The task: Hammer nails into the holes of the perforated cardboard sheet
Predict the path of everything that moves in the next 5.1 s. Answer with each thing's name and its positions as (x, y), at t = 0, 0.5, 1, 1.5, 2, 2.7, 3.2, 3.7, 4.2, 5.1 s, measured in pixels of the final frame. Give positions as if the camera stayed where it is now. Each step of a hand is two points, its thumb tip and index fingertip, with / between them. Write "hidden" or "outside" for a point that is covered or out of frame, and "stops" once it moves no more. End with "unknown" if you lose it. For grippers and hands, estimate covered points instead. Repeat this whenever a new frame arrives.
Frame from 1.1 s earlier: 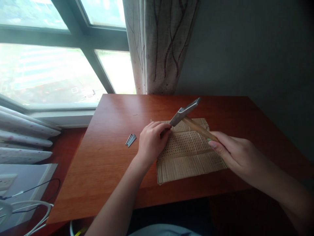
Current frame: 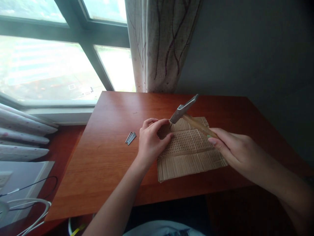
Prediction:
wooden-handled hammer: (195, 123) (199, 121) (192, 124) (194, 125) (241, 110) (264, 114) (271, 123) (266, 116) stops
steel nail: hidden hidden hidden hidden hidden hidden hidden hidden (129, 137) (162, 122)
left hand: (169, 134)/(169, 122) (170, 134)/(169, 122) (169, 135)/(169, 122) (170, 134)/(169, 122) (169, 134)/(169, 122) (167, 130)/(168, 120) (162, 124)/(162, 115) (126, 134)/(125, 136) (128, 135)/(127, 138) (165, 127)/(161, 123)
right hand: (210, 138)/(207, 141) (212, 139)/(210, 142) (208, 139)/(204, 141) (206, 140)/(203, 144) (226, 127)/(231, 130) (238, 120)/(233, 129) (245, 121)/(238, 136) (236, 116)/(235, 131) stops

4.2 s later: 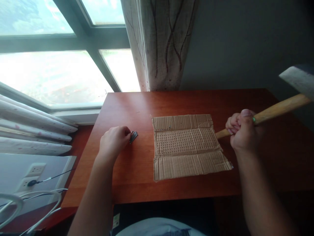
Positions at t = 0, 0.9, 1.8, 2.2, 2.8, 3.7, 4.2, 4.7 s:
wooden-handled hammer: (281, 108) (281, 110) (284, 110) (282, 108) (202, 115) (190, 121) stops
steel nail: (130, 136) (157, 121) (167, 122) (166, 123) (167, 124) stops
left hand: (130, 134)/(129, 137) (160, 126)/(156, 122) (165, 125)/(166, 125) (165, 126)/(166, 125) (165, 126)/(166, 126) (165, 126)/(166, 125) (165, 126)/(167, 127) (165, 129)/(167, 124)
right hand: (242, 109)/(242, 128) (241, 111)/(241, 129) (243, 111)/(243, 129) (241, 110)/(241, 127) (207, 128)/(214, 134) (197, 133)/(208, 143) (197, 132)/(212, 143) (198, 133)/(212, 144)

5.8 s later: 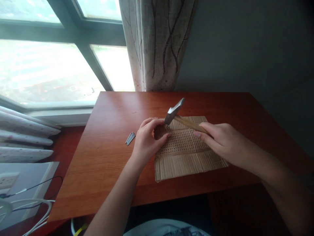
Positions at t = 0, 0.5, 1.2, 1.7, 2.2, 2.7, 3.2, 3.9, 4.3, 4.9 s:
wooden-handled hammer: (186, 123) (184, 125) (185, 125) (196, 119) (206, 119) (186, 128) (214, 122) (267, 112) (265, 111) (274, 111)
left hand: (166, 134)/(165, 125) (166, 134)/(163, 122) (166, 135)/(162, 118) (167, 135)/(162, 119) (167, 134)/(162, 119) (167, 134)/(162, 118) (167, 134)/(163, 119) (168, 134)/(164, 120) (166, 131)/(163, 119) (128, 136)/(126, 138)
right hand: (194, 133)/(206, 142) (192, 135)/(203, 143) (193, 135)/(204, 143) (201, 129)/(210, 138) (206, 130)/(217, 139) (190, 137)/(201, 146) unknown

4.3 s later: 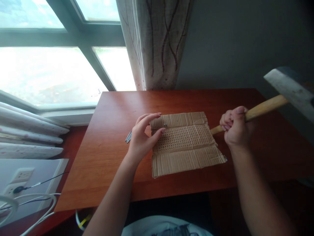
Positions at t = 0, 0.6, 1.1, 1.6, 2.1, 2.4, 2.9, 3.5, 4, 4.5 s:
wooden-handled hammer: (266, 106) (276, 106) (275, 110) (277, 111) (277, 111) (277, 110) (277, 111) (277, 111) (269, 107) (208, 111)
steel nail: hidden hidden (129, 135) (126, 123) (162, 121) stops
left hand: (163, 129)/(161, 117) (128, 134)/(126, 136) (129, 134)/(127, 138) (128, 126)/(128, 124) (160, 124)/(161, 122) stops
right hand: (238, 107)/(235, 122) (248, 105)/(240, 121) (247, 107)/(241, 123) (247, 109)/(240, 124) (248, 109)/(239, 124) (247, 109)/(239, 124) (246, 109)/(239, 124) (245, 108)/(240, 124) (239, 108)/(236, 123) (203, 122)/(213, 129)

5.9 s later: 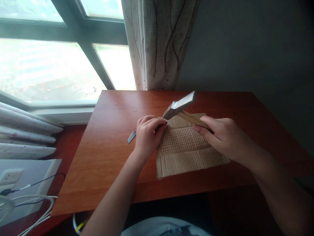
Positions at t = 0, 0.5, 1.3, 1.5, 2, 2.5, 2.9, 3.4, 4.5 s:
wooden-handled hammer: (190, 117) (188, 120) (184, 122) (184, 123) (183, 123) (246, 105) (269, 102) (273, 109) (275, 112)
left hand: (164, 125)/(165, 125) (166, 129)/(165, 122) (165, 130)/(165, 121) (164, 130)/(162, 115) (164, 130)/(161, 114) (164, 130)/(165, 118) (166, 129)/(166, 118) (130, 127)/(130, 127) (133, 133)/(130, 138)
right hand: (193, 128)/(207, 136) (193, 129)/(206, 137) (191, 130)/(202, 137) (191, 131)/(202, 137) (190, 131)/(200, 136) (223, 110)/(230, 123) (241, 100)/(240, 116) (244, 105)/(243, 122) (247, 109)/(244, 126)

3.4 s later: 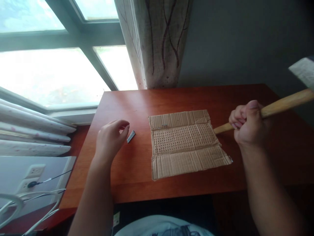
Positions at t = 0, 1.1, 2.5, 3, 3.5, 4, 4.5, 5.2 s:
wooden-handled hammer: (285, 103) (287, 107) (289, 110) (288, 110) (284, 110) (222, 103) (186, 114) (182, 118)
steel nail: hidden (132, 134) (158, 122) (158, 122) (161, 123) stops
left hand: (128, 127)/(129, 126) (132, 133)/(130, 137) (158, 124)/(158, 122) (158, 123)/(159, 122) (160, 124)/(160, 124) stops
right hand: (248, 100)/(248, 119) (252, 104)/(250, 123) (250, 106)/(250, 125) (249, 106)/(249, 125) (246, 106)/(246, 125) (211, 115)/(220, 119) (187, 126)/(203, 135) (186, 126)/(199, 135)

